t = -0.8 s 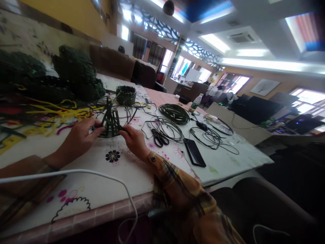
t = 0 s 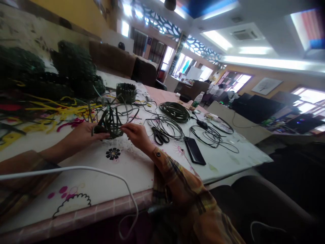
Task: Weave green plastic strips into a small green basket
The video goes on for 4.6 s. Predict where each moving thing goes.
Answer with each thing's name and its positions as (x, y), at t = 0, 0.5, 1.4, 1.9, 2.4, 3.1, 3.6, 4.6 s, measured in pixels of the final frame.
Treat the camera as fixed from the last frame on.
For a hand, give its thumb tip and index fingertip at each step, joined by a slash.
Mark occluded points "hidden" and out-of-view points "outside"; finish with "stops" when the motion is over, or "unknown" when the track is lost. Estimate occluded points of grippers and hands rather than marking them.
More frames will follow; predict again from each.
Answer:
left hand: (111, 135)/(109, 134) (110, 133)/(111, 131) (107, 130)/(111, 128) (111, 135)/(113, 130) (107, 132)/(107, 127) (108, 125)/(110, 123) (110, 133)/(109, 130) (111, 125)/(110, 129)
right hand: (119, 130)/(117, 131) (116, 131)/(116, 134) (119, 128)/(121, 133) (118, 129)/(119, 134) (122, 127)/(119, 126) (120, 129)/(120, 132) (119, 129)/(119, 133) (113, 132)/(110, 132)

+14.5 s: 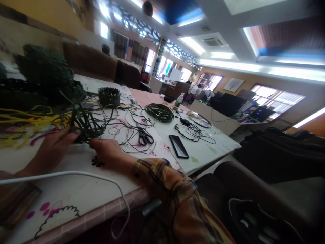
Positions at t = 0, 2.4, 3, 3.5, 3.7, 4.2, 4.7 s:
partly woven green basket: (87, 123) hidden (51, 100) (48, 101) (46, 101) (58, 111) (72, 125)
long thin green plastic strip: (128, 132) (124, 120) (133, 117) (145, 111) (129, 111) (120, 118) (120, 131)
right hand: (94, 149)/(91, 147) (119, 132)/(118, 132) (141, 117)/(139, 114) (147, 100)/(145, 96) (129, 121)/(130, 119) (75, 134)/(70, 144) (139, 101)/(133, 106)

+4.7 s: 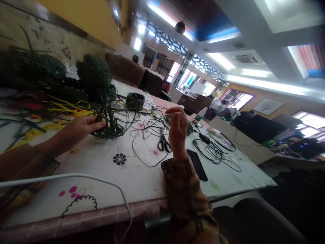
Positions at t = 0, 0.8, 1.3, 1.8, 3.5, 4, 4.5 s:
partly woven green basket: (108, 121) (107, 122) (110, 124) hidden (109, 127) stops
long thin green plastic strip: (147, 136) (139, 121) (141, 122) (141, 122) (146, 122) stops
left hand: (109, 124)/(110, 124) (107, 127)/(106, 126) (111, 131)/(112, 129) unknown
right hand: (173, 111)/(164, 114) (134, 127)/(134, 132) (128, 134)/(129, 139) (129, 133)/(127, 135) (131, 130)/(128, 131) (128, 133)/(125, 134) (126, 134)/(124, 136)

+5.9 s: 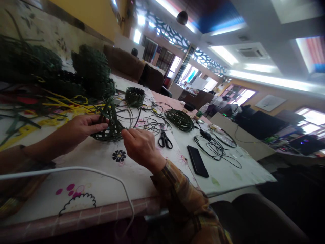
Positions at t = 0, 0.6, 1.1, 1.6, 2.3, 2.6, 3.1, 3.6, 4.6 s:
left hand: (111, 126)/(113, 123) (110, 126)/(115, 123) (114, 130)/(117, 126) (113, 128)/(118, 123) (113, 128)/(117, 123) (114, 128)/(118, 122) (111, 133)/(118, 123) (111, 132)/(117, 123) (113, 135)/(118, 126)
right hand: (127, 134)/(126, 141) (126, 130)/(127, 136) (126, 130)/(126, 136) (125, 129)/(129, 134) (126, 130)/(133, 134) (126, 130)/(129, 129) (127, 130)/(126, 128) stops

